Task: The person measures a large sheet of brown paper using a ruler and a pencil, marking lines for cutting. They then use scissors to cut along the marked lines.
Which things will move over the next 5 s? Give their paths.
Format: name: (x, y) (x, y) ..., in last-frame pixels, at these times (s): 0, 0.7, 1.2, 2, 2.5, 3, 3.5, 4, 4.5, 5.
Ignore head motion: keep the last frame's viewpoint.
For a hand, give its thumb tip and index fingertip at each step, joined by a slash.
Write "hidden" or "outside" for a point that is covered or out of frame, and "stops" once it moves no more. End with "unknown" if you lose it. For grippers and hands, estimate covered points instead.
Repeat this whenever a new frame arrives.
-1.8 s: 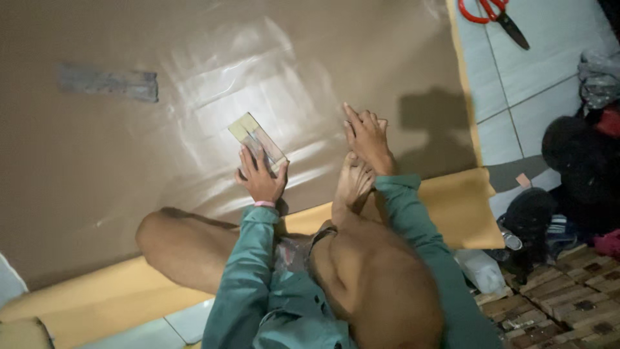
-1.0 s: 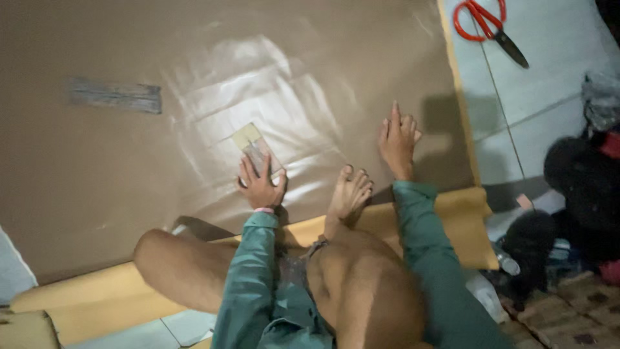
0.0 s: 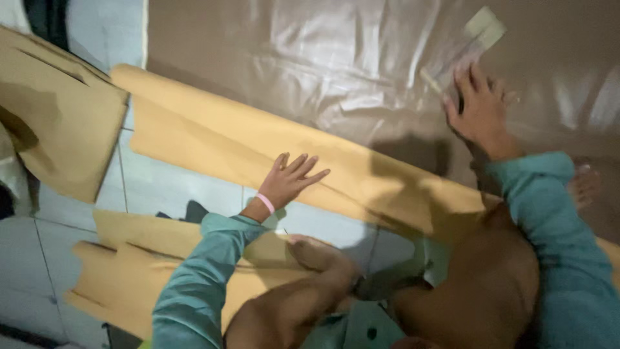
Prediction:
small rectangular template with a yellow end: (463, 49) (463, 49) (463, 49) (430, 127) (493, 145) (487, 151) (558, 146) (551, 141) stops
thin marking pen: hidden (523, 174) (567, 143) hidden hidden hidden hidden hidden hidden hidden
left hand: (304, 176)/(329, 166) (295, 219)/(304, 209) (297, 218)/(304, 200) (472, 164)/(461, 131) (509, 163)/(506, 138) (471, 168)/(478, 142) (542, 166)/(553, 135) (509, 124)/(514, 112) (513, 128)/(520, 117) (512, 130)/(519, 117)
right hand: (447, 103)/(456, 76) (515, 184)/(534, 165) (554, 145)/(578, 120) outside (496, 182)/(523, 153) (484, 183)/(512, 152) (547, 177)/(586, 149) (540, 172)/(582, 144) stops

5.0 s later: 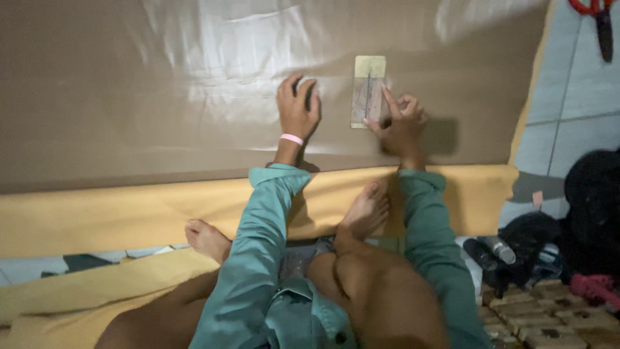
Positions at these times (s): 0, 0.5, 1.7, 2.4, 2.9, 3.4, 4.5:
small rectangular template with a yellow end: (368, 92) (263, 113) (42, 135) (36, 138) (36, 138) (35, 124) outside
left hand: (316, 95)/(313, 82) (283, 138)/(266, 113) (55, 167)/(56, 135) (92, 218)/(78, 199) (57, 234)/(53, 215) (52, 161)/(52, 139) outside
right hand: (365, 125)/(384, 90) (288, 138)/(286, 113) (285, 202)/(291, 185) (228, 186)/(233, 174) (226, 186)/(233, 178) (218, 170)/(234, 169) outside

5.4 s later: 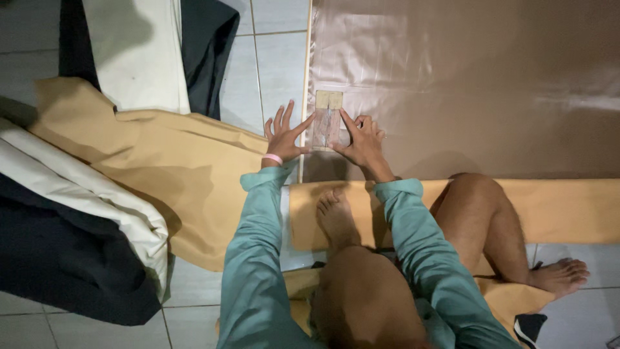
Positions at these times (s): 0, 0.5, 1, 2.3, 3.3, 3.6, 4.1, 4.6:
small rectangular template with a yellow end: (327, 120) (327, 120) (328, 116) (327, 117) (327, 119) (355, 124) stops
thin marking pen: hidden hidden (363, 103) (338, 143) (327, 148) (377, 137) (383, 135) (392, 127)
left hand: (310, 158)/(314, 117) (312, 156)/(315, 117) (337, 130)/(330, 113) (315, 143)/(329, 119) (319, 148)/(321, 111) (345, 152)/(351, 115) stops
right hand: (332, 150)/(341, 112) (331, 152)/(341, 113) (359, 103)/(362, 95) (346, 155)/(340, 143) (341, 157)/(336, 150) (389, 139)/(382, 136) (400, 136)/(393, 134) (403, 128)/(397, 125)

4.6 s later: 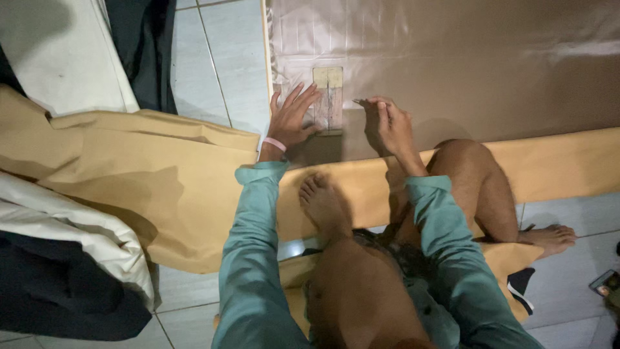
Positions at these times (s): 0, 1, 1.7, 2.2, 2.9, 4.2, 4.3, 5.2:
small rectangular template with a yellow end: (328, 101) (328, 100) (326, 102) (352, 102) (358, 102) (358, 100) (358, 100) (383, 105)
thin marking pen: (367, 103) (341, 117) (339, 100) (368, 113) (382, 109) (376, 146) (363, 141) (461, 118)
left hand: (320, 132)/(319, 94) (319, 132)/(326, 103) (321, 133)/(319, 97) (343, 134)/(351, 102) (350, 134)/(357, 102) (352, 133)/(356, 102) (350, 132)/(357, 102) (371, 134)/(380, 106)
right hand: (380, 102)/(373, 99) (345, 130)/(342, 116) (348, 111)/(342, 103) (382, 114)/(374, 110) (402, 108)/(391, 105) (383, 152)/(370, 137) (374, 159)/(361, 141) (482, 147)/(477, 131)

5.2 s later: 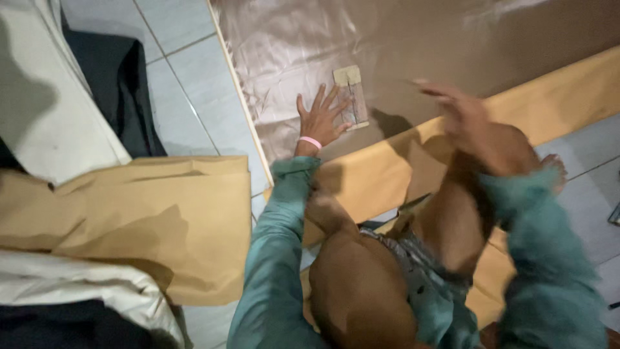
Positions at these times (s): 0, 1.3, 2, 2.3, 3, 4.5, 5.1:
small rectangular template with a yellow end: (351, 98) (356, 90) (357, 90) (356, 90) (387, 79) stops
thin marking pen: (417, 85) (373, 60) (395, 105) (365, 90) (415, 96) (403, 64) (420, 73)
left hand: (348, 127)/(348, 99) (355, 121)/(354, 93) (355, 119)/(355, 92) (356, 119)/(346, 83) (386, 110)/(384, 80) (381, 112)/(384, 82) (381, 114)/(384, 84)
right hand: (443, 106)/(433, 92) (382, 66)/(376, 60) (398, 112)/(391, 106) (377, 104)/(365, 98) (432, 93)/(422, 92) (408, 69)/(401, 60) (430, 75)/(421, 71)

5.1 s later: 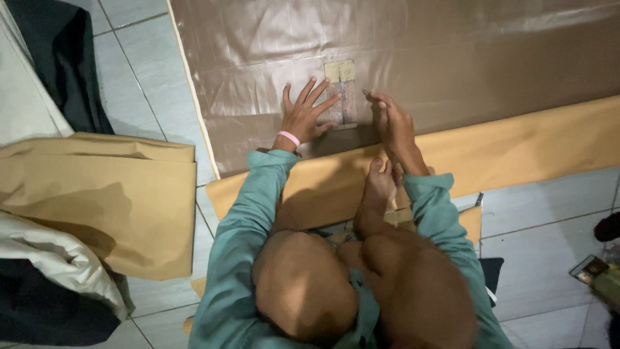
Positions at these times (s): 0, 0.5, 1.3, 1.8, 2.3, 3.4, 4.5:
small rectangular template with a yellow end: (341, 94) (341, 94) (341, 94) (375, 91) stops
thin marking pen: (372, 97) (364, 130) (345, 102) (387, 110) (412, 108) (396, 62) (407, 116)
left hand: (334, 129)/(339, 99) (335, 128)/(339, 98) (334, 125)/(330, 85) (367, 123)/(374, 93) (365, 121)/(372, 91) stops
right hand: (381, 102)/(374, 94) (367, 137)/(365, 131) (354, 120)/(346, 107) (398, 114)/(392, 107) (427, 113)/(419, 107) (407, 65)/(401, 59) (407, 132)/(404, 118)

